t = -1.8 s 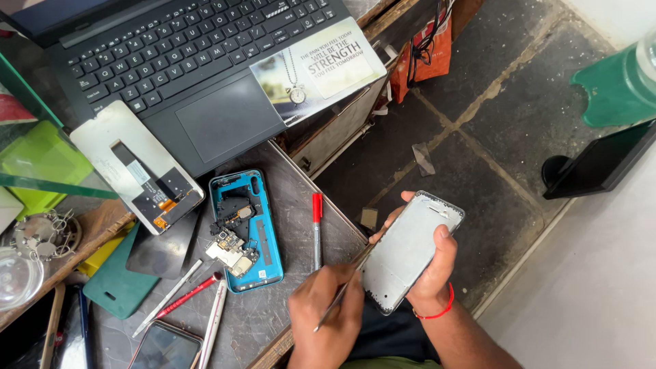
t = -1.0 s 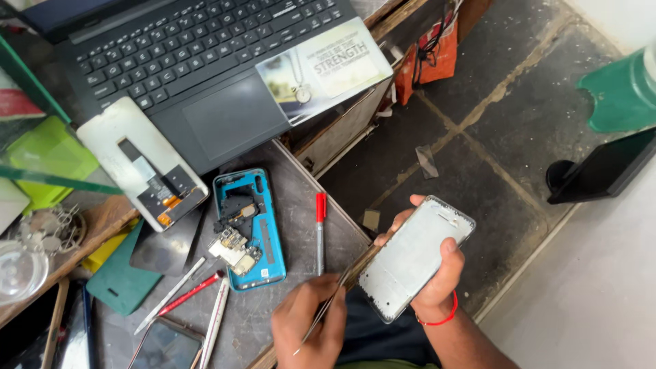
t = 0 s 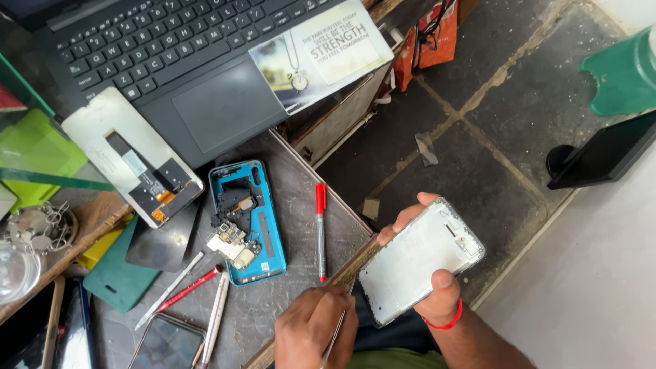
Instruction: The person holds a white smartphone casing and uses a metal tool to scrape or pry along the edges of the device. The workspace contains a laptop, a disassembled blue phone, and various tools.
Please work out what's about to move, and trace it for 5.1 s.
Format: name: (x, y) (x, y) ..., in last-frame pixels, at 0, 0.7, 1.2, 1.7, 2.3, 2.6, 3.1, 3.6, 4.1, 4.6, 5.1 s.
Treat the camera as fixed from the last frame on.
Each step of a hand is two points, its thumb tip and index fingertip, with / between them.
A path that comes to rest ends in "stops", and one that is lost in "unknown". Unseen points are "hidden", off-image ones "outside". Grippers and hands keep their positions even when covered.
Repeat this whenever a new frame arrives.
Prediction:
metal tweezers: (337, 328) (347, 321) (350, 319) (348, 319) (348, 312) (336, 316) (336, 315) (339, 313) (337, 312) (335, 317) (336, 318)
left hand: (351, 305)/(346, 302) (355, 302)/(349, 301) (359, 297)/(354, 300) (355, 299)/(347, 307) (354, 293)/(349, 289) (347, 297)/(337, 299) (348, 300)/(337, 298) (349, 300)/(342, 278) (353, 298)/(347, 284) (348, 300)/(342, 292) (350, 297)/(342, 291)
right hand: (444, 276)/(421, 197) (439, 287)/(431, 200) stops

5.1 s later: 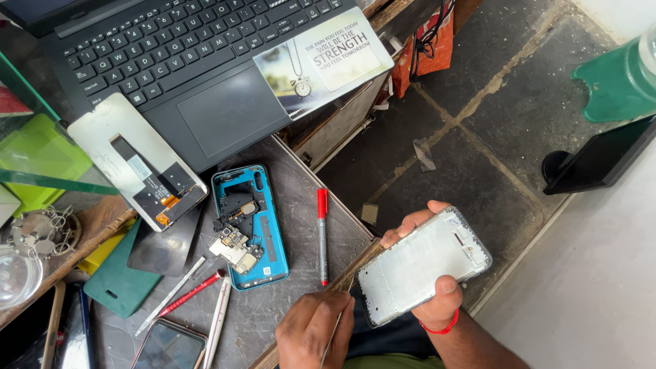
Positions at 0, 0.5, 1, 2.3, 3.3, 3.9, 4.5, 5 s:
white smartphone casing: (423, 265) (422, 264) (521, 313) (414, 256) (411, 257) (409, 255) (406, 254) (403, 258)
metal tweezers: (337, 323) (341, 318) (304, 310) (344, 321) (340, 323) (343, 322) (358, 306) (363, 293)
left hand: (351, 302)/(343, 296) (355, 302)/(351, 294) (314, 316)/(303, 308) (354, 312)/(347, 311) (349, 313)/(343, 309) (352, 308)/(350, 296) (370, 285)/(370, 269) (373, 275)/(374, 261)
right hand: (448, 280)/(431, 203) (450, 275)/(432, 202) outside/(495, 219) (456, 239)/(410, 197) (452, 238)/(405, 198) (450, 236)/(404, 197) (441, 232)/(398, 195) (438, 236)/(392, 199)

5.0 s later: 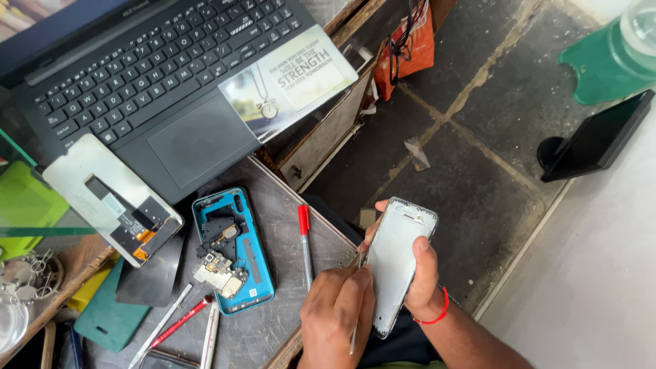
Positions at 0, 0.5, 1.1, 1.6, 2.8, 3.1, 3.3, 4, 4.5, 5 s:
metal tweezers: (357, 305) (345, 289) (341, 286) (338, 339) (310, 337) (318, 323) (323, 299) (347, 282) (354, 283) (359, 281)
left hand: (366, 286)/(364, 273) (357, 277)/(353, 267) (353, 272)/(350, 266) (343, 326)/(340, 320) (331, 321)/(329, 307) (334, 306)/(334, 294) (336, 288)/(335, 279) (362, 265)/(360, 253) (366, 264)/(364, 253) (369, 265)/(368, 252)

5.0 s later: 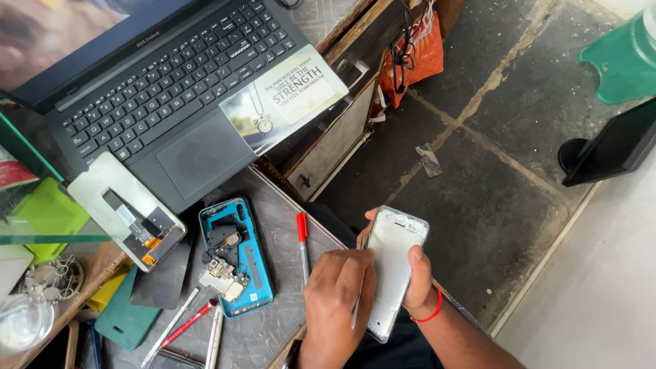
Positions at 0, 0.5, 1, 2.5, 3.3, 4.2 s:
metal tweezers: (359, 287) (365, 275) (367, 279) (343, 345) (347, 325) (341, 314)
left hand: (369, 271)/(366, 258) (372, 264)/(372, 251) (373, 269)/(371, 256) (352, 329)/(346, 330) (357, 302)/(356, 298) (355, 293)/(346, 292)
right hand: (417, 250)/(370, 215) (418, 248)/(372, 215) (425, 242)/(376, 210) (425, 239)/(379, 218) stops

